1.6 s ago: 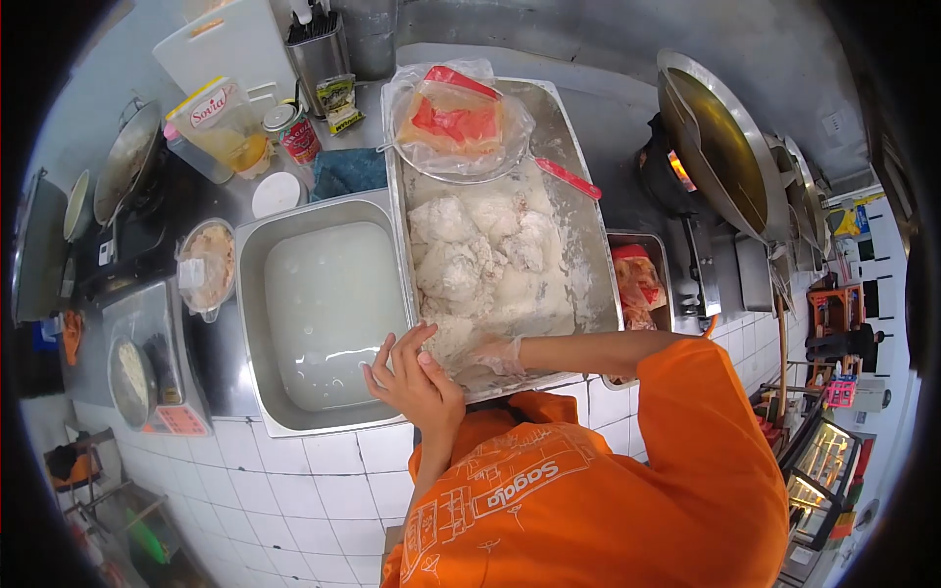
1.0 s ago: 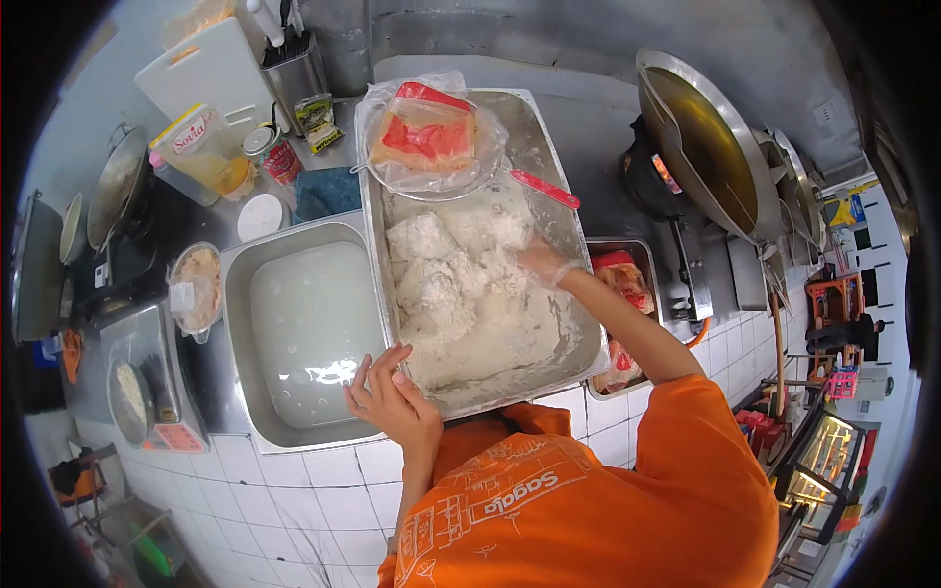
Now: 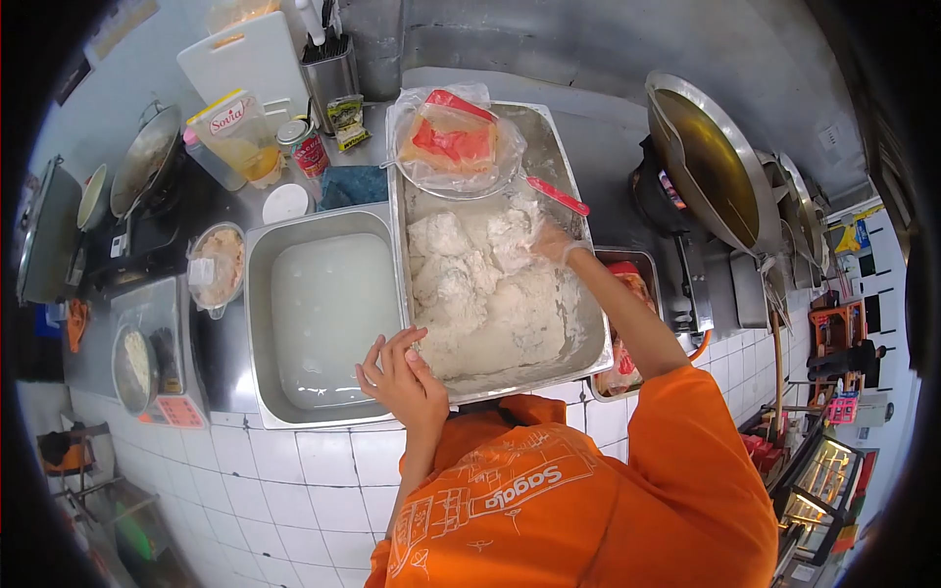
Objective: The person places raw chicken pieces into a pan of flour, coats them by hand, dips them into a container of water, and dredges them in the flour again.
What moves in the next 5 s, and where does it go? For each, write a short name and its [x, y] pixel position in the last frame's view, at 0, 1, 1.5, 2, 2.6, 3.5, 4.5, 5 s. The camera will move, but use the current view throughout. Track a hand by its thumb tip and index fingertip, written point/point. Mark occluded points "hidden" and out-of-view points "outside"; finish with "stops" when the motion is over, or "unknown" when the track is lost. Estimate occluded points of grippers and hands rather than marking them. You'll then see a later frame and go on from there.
flour-coated chicken piece: [512, 238] [497, 248] [497, 248] [492, 270] [504, 259] [489, 253] [493, 235] [522, 252]
right hand: [520, 253]/[529, 223] [546, 284]/[552, 282] [464, 371]/[455, 372] [508, 261]/[497, 249] [519, 270]/[524, 239] [505, 266]/[486, 233] [509, 252]/[511, 225] [446, 305]/[465, 270]

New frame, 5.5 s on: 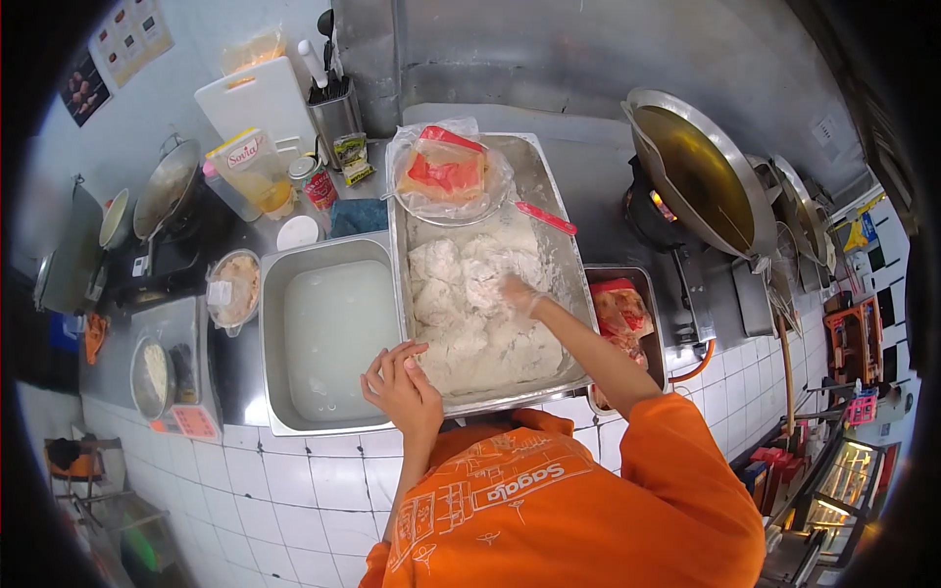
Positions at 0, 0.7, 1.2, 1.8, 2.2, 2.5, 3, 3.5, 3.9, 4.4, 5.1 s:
flour-coated chicken piece: [437, 304] [437, 304] [437, 304] [437, 304] [436, 303] [438, 323] [442, 374] [463, 360] [481, 346] [488, 342] [492, 333]
flour-coated chicken piece: [482, 288] [440, 268] [426, 277] [426, 277] [426, 277] [426, 277] [426, 277] [426, 277] [426, 277] [426, 277] [467, 303]
right hand: [486, 304]/[478, 272] [470, 334]/[457, 300] [512, 347]/[502, 321] [443, 401]/[429, 394] [458, 331]/[432, 303] [462, 353]/[434, 323] [457, 389]/[450, 371] [473, 362]/[469, 355] [506, 364]/[474, 351] [498, 359]/[472, 344] [495, 360]/[514, 342]

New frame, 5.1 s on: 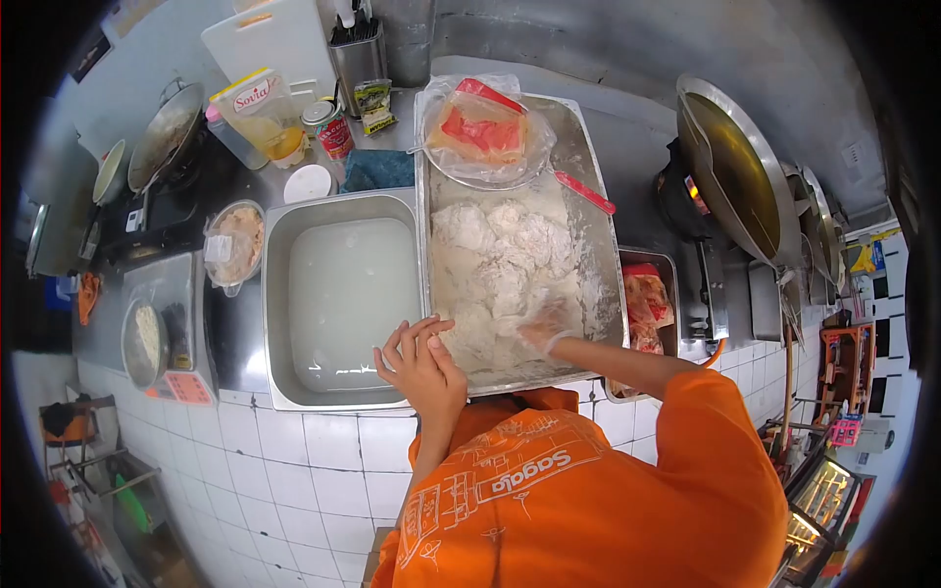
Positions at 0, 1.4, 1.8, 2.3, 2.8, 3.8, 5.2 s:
flour-coated chicken piece: [512, 306] [519, 285] [519, 285] [506, 265] [490, 284] [494, 299] [494, 305]
flour-coated chicken piece: [501, 278] [449, 296] stops
right hand: [512, 334]/[532, 316] [527, 335]/[521, 317] [447, 356]/[433, 339] [511, 292]/[512, 242] [478, 302]/[483, 251] [503, 345]/[501, 305] [486, 310]/[483, 287]

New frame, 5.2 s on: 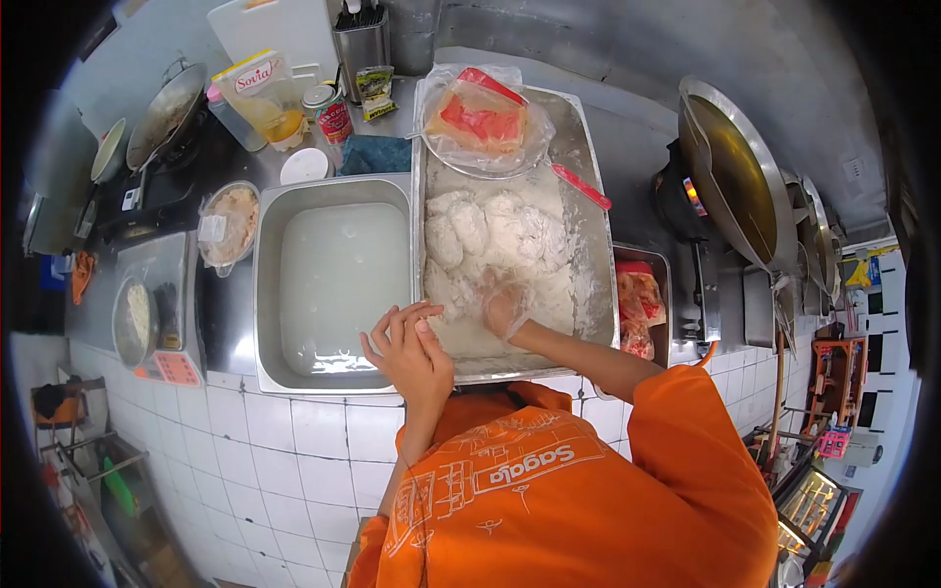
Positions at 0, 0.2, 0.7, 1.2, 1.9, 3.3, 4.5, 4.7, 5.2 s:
flour-coated chicken piece: [485, 294] [482, 277] [486, 306] [473, 314] [482, 298] stops
flour-coated chicken piece: [506, 218] [506, 218] [506, 218] [506, 218] [506, 218] [496, 235] [483, 245] [483, 269] [481, 244]
right hand: [477, 301]/[476, 277] [492, 294]/[474, 269] [510, 313]/[479, 265] [480, 330]/[465, 308] [516, 293]/[499, 254] [503, 258]/[482, 238] [490, 273]/[466, 240] [497, 294]/[483, 274] [470, 264]/[471, 248]

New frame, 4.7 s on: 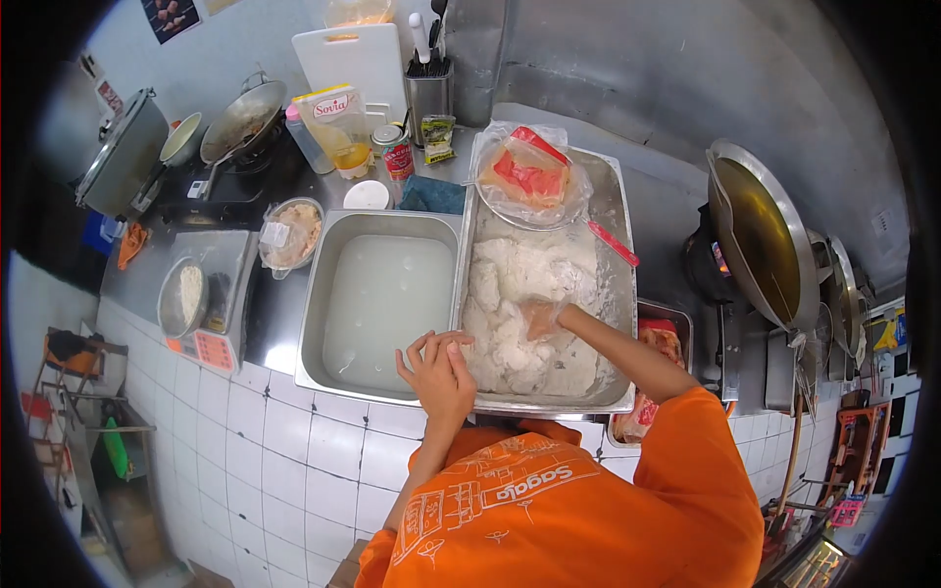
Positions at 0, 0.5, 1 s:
flour-coated chicken piece: [518, 312] [518, 289] hidden
right hand: [527, 337]/[517, 318] [506, 305]/[509, 291] [493, 291]/[491, 247]

